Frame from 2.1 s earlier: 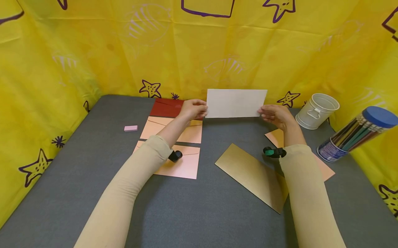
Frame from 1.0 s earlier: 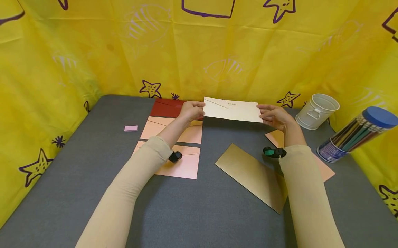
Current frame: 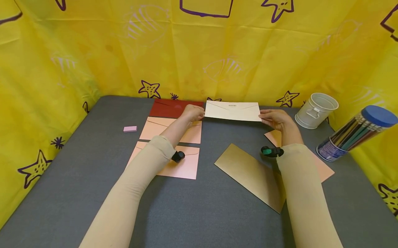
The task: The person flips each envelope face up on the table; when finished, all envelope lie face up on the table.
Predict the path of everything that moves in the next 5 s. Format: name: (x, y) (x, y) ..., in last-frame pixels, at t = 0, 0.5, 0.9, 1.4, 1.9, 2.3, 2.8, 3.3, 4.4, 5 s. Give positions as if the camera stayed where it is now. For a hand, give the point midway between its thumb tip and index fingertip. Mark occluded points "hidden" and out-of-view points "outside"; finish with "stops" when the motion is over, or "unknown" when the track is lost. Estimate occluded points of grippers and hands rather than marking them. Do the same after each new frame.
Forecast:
left hand: (203, 112) (202, 113) (203, 113) (203, 113) (212, 115) (226, 130) (228, 144) (227, 153) (225, 157) (223, 153)
right hand: (257, 113) (256, 115) (258, 116) (257, 116) (258, 114) (256, 119) (255, 140) (253, 159) (252, 164) (251, 155)

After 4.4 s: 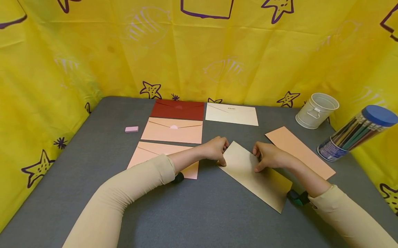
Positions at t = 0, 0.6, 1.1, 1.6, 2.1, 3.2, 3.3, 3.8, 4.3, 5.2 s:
gold envelope: (255, 176) (254, 169) (248, 152) (239, 137) (233, 129) (236, 121) (235, 122) (235, 127) (235, 130) (234, 135)
left hand: (226, 157) (224, 153) (217, 141) (208, 128) (203, 124) (202, 118) (202, 118) (202, 122) (202, 125) (202, 129)
right hand: (253, 164) (251, 155) (256, 144) (264, 132) (266, 133) (268, 128) (267, 128) (266, 129) (265, 133) (264, 139)

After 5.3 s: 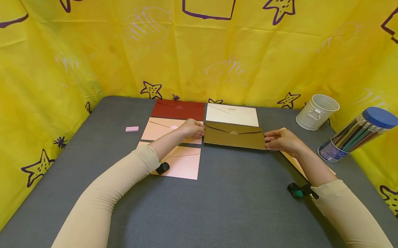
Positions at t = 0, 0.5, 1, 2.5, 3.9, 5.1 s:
pink envelope: (295, 158) (295, 158) (295, 158) (295, 158) (295, 158) (297, 149)
left hand: (203, 130) (203, 130) (203, 130) (249, 131) (282, 147) (279, 145)
right hand: (264, 140) (263, 140) (263, 140) (291, 126) (293, 130) (290, 130)

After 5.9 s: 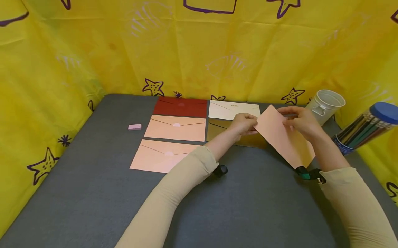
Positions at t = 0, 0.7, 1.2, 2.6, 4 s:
pink envelope: (285, 138) (264, 125) (250, 114) (241, 113) (241, 123)
left hand: (257, 122) (233, 111) (217, 107) (206, 113) (206, 115)
right hand: (279, 116) (276, 112) (282, 115) (274, 122) (274, 121)

